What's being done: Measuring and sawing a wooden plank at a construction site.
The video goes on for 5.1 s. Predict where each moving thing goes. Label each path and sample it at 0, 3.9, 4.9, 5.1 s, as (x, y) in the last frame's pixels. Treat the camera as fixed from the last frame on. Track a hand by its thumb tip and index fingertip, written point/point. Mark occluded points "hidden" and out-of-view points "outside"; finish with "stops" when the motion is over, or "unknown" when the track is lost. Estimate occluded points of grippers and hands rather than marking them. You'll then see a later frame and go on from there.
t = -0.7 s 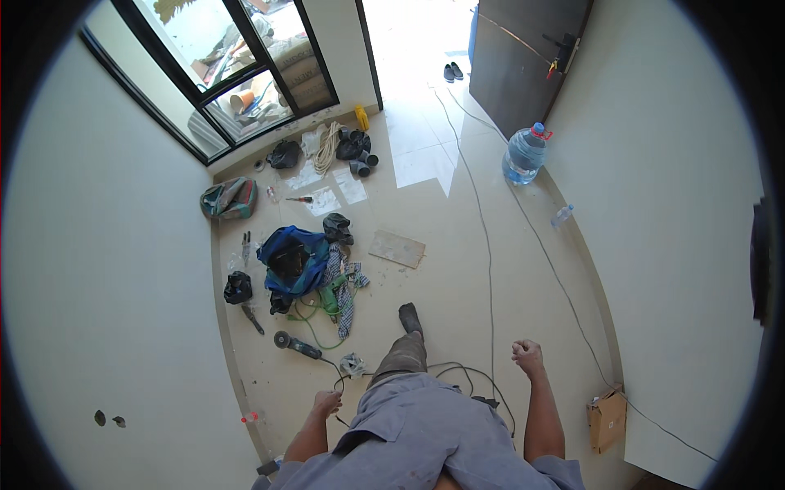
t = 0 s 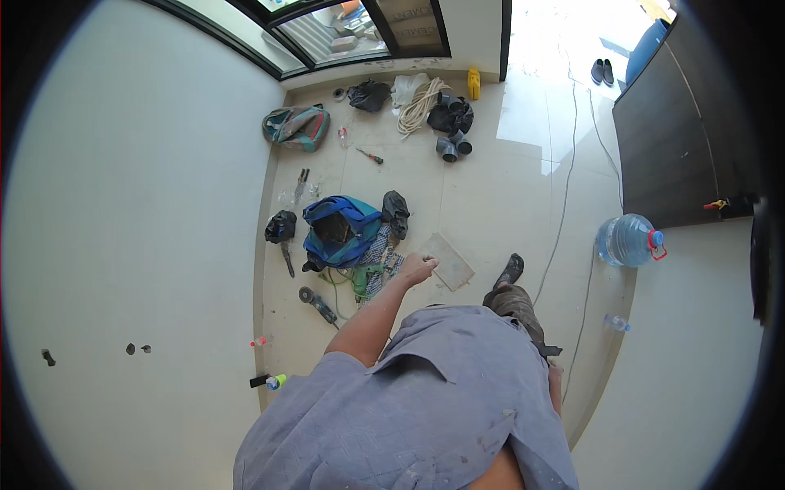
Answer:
left hand: (437, 261)/(434, 264) outside outside outside

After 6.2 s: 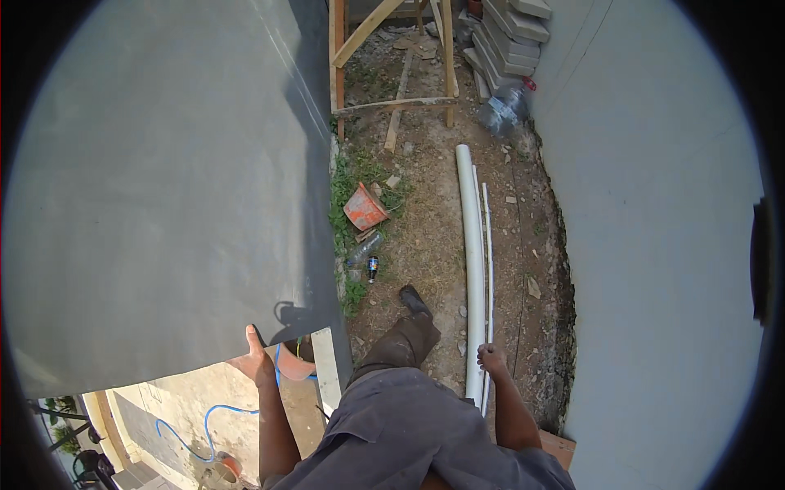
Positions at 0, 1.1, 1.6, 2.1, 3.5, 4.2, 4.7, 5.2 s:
long wooden plank: (400, 96) (400, 96) (395, 104) (389, 110) (314, 339) (231, 402) (177, 422) (132, 403)
right hand: (478, 347)/(476, 350) (401, 159)/(404, 158) (393, 151)/(409, 147) (413, 213)/(415, 211) (364, 305)/(345, 297) (302, 376)/(291, 356) (233, 420)/(227, 396) (176, 408)/(174, 387)

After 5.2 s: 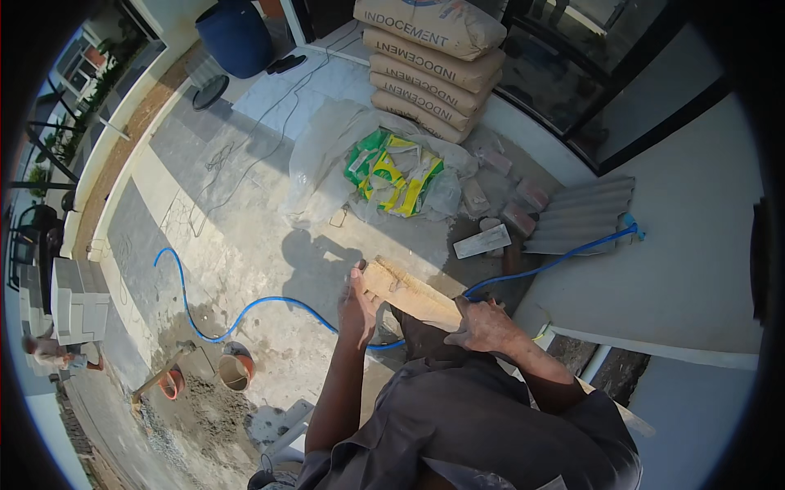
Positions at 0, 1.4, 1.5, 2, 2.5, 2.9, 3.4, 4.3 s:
long wooden plank: (448, 314) (255, 66) (263, 58) (297, 8) outside outside outside outside
left hand: (347, 276)/(361, 266) (227, 52)/(240, 58) (237, 45)/(252, 49) outside outside outside outside outside
right hand: (450, 344)/(462, 311) (249, 78)/(270, 67) (257, 71)/(275, 61) (286, 15)/(306, 14) outside outside outside outside

